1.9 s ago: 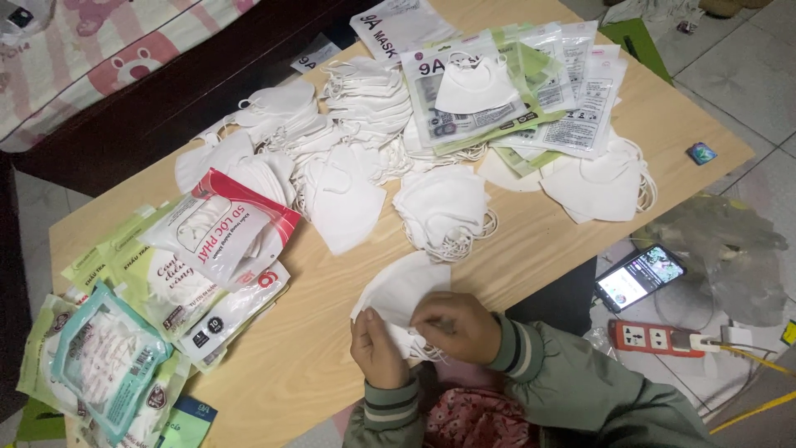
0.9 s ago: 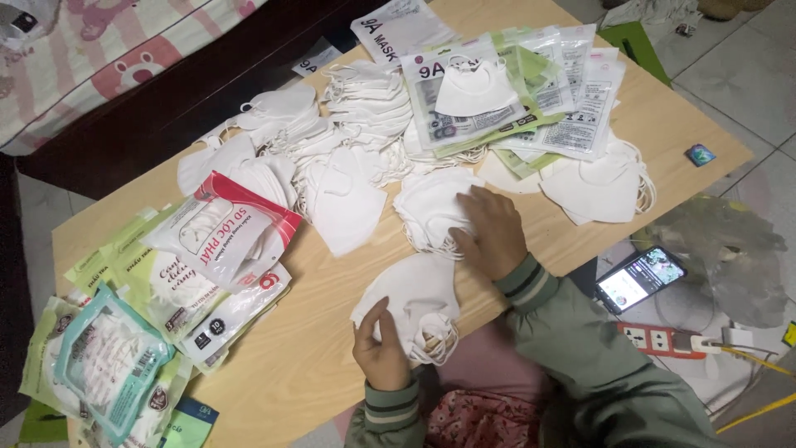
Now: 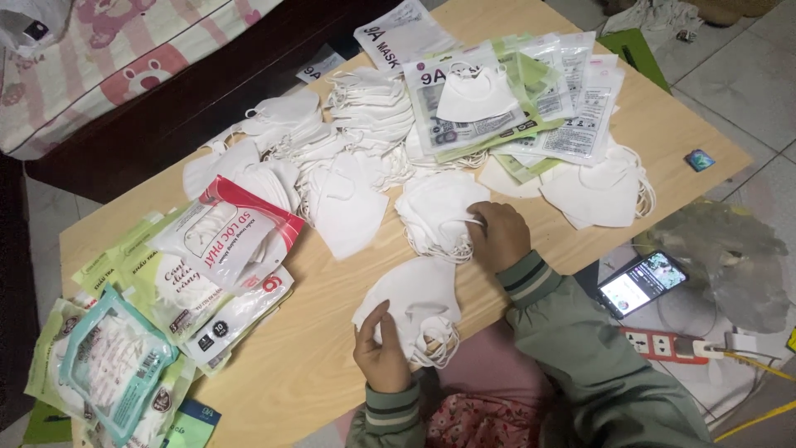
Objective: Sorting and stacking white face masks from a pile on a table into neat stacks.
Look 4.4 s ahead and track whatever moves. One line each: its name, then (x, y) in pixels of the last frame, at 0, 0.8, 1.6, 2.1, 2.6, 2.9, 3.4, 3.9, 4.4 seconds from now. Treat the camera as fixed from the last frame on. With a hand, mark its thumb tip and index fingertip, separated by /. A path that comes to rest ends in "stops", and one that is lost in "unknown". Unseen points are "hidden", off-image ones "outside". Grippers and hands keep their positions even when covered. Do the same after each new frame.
left hand: (385, 316)/(388, 306) (385, 317)/(387, 306) (380, 317)/(384, 307) (384, 317)/(386, 312) (380, 318)/(381, 317) (382, 318)/(349, 301) (384, 315)/(389, 309) (382, 318)/(367, 299) (386, 315)/(390, 307)
right hand: (470, 223)/(469, 211) (469, 220)/(484, 183) (468, 255)/(470, 236) (440, 247)/(440, 226) (460, 224)/(452, 210) (461, 226)/(457, 215) (425, 256)/(422, 256) (443, 236)/(448, 222) (461, 220)/(459, 224)

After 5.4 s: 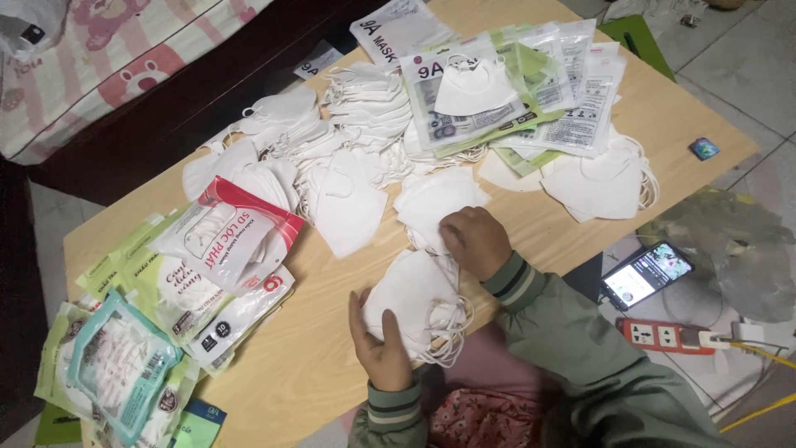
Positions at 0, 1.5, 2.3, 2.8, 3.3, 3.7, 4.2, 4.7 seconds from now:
left hand: (385, 314)/(351, 295) (384, 313)/(388, 302) (380, 314)/(375, 299) (359, 316)/(352, 308) (381, 312)/(338, 299) (375, 326)/(350, 301) (373, 318)/(370, 307) (376, 318)/(377, 308)
right hand: (444, 228)/(443, 234) (445, 250)/(443, 237) (443, 244)/(444, 229) (456, 263)/(455, 237) (428, 280)/(424, 259) (427, 289)/(415, 265) (450, 272)/(440, 272) (430, 230)/(430, 216)

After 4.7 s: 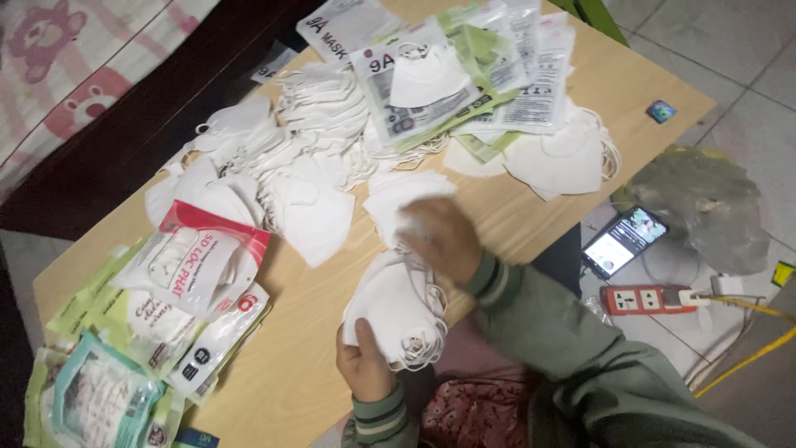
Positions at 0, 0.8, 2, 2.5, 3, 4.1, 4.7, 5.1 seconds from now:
left hand: (358, 324)/(360, 313) (339, 339)/(351, 313) (356, 322)/(358, 308) (352, 325)/(357, 310) (357, 324)/(358, 310) (343, 334)/(357, 307) (335, 342)/(353, 312) (364, 327)/(327, 316)
right hand: (399, 230)/(398, 214) (402, 263)/(398, 260) (420, 196)/(425, 171) (421, 206)/(422, 194) (395, 239)/(395, 226) (405, 273)/(401, 272) (405, 266)/(404, 259) (408, 209)/(418, 168)

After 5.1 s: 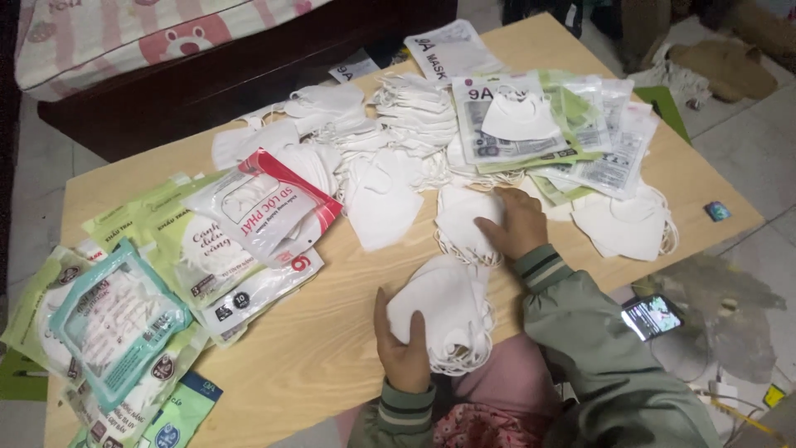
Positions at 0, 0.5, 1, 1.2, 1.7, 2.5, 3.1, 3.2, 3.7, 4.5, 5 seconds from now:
stack of white face masks: (442, 314) (441, 308) (445, 308) (445, 308) (447, 319) (442, 317) (458, 309) (456, 309) (448, 306) (444, 317) (455, 305)
pile of white face masks: (470, 221) (470, 221) (470, 221) (470, 221) (470, 221) (470, 221) (470, 221) (470, 221) (486, 210) (484, 269) (449, 296)
left hand: (415, 314)/(379, 294) (415, 311)/(416, 301) (415, 310)/(415, 301) (414, 311)/(413, 302) (418, 313)/(419, 305) (404, 316)/(399, 304) (427, 313)/(395, 290) (427, 315)/(422, 300) (424, 310)/(424, 303) (414, 314)/(413, 296) (417, 310)/(413, 296)
right hand: (477, 220)/(495, 188) (481, 217)/(490, 191) (483, 216)/(489, 188) (480, 214)/(484, 205) (513, 230)/(514, 208) (526, 260)/(532, 246) (487, 223)/(495, 199) (485, 222)/(497, 194) (506, 203)/(505, 192) (518, 249)/(513, 248) (483, 268)/(474, 250)

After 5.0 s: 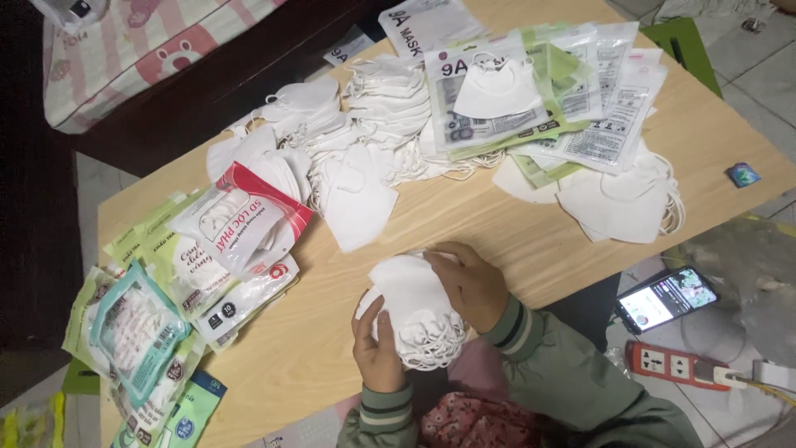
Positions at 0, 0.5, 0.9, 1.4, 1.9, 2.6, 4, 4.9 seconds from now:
stack of white face masks: (414, 310) (408, 317) (404, 316) (426, 296) (457, 214) stops
small stack of white face masks: hidden hidden hidden hidden (377, 307) (391, 296) (395, 315) (392, 314)
left hand: (382, 315)/(382, 299) (384, 319)/(384, 301) (370, 329)/(374, 313) unknown
right hand: (442, 271)/(427, 255) (420, 279)/(414, 276) (434, 284)/(430, 280) (393, 359)/(391, 309) (436, 274)/(427, 220) (475, 222)/(469, 217) (449, 270)/(451, 281) (424, 261)/(426, 255)

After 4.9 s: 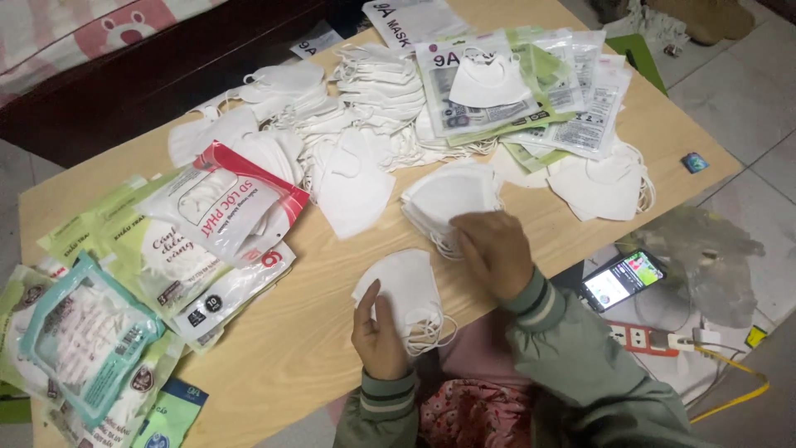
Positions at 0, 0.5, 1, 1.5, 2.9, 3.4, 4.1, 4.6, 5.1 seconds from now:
left hand: (378, 301)/(375, 284) (384, 300)/(347, 284) (383, 298)/(379, 285) (382, 299)/(345, 284) (384, 302)/(377, 288) (378, 302)/(373, 291) (380, 307)/(379, 290) (383, 304)/(347, 287) (379, 303)/(378, 289)
right hand: (452, 234)/(447, 231) (436, 258)/(430, 245) (462, 228)/(452, 220) (436, 264)/(428, 248) (446, 216)/(440, 206) (421, 311)/(420, 307) (447, 237)/(443, 227) (427, 250)/(430, 230) (453, 239)/(445, 230)

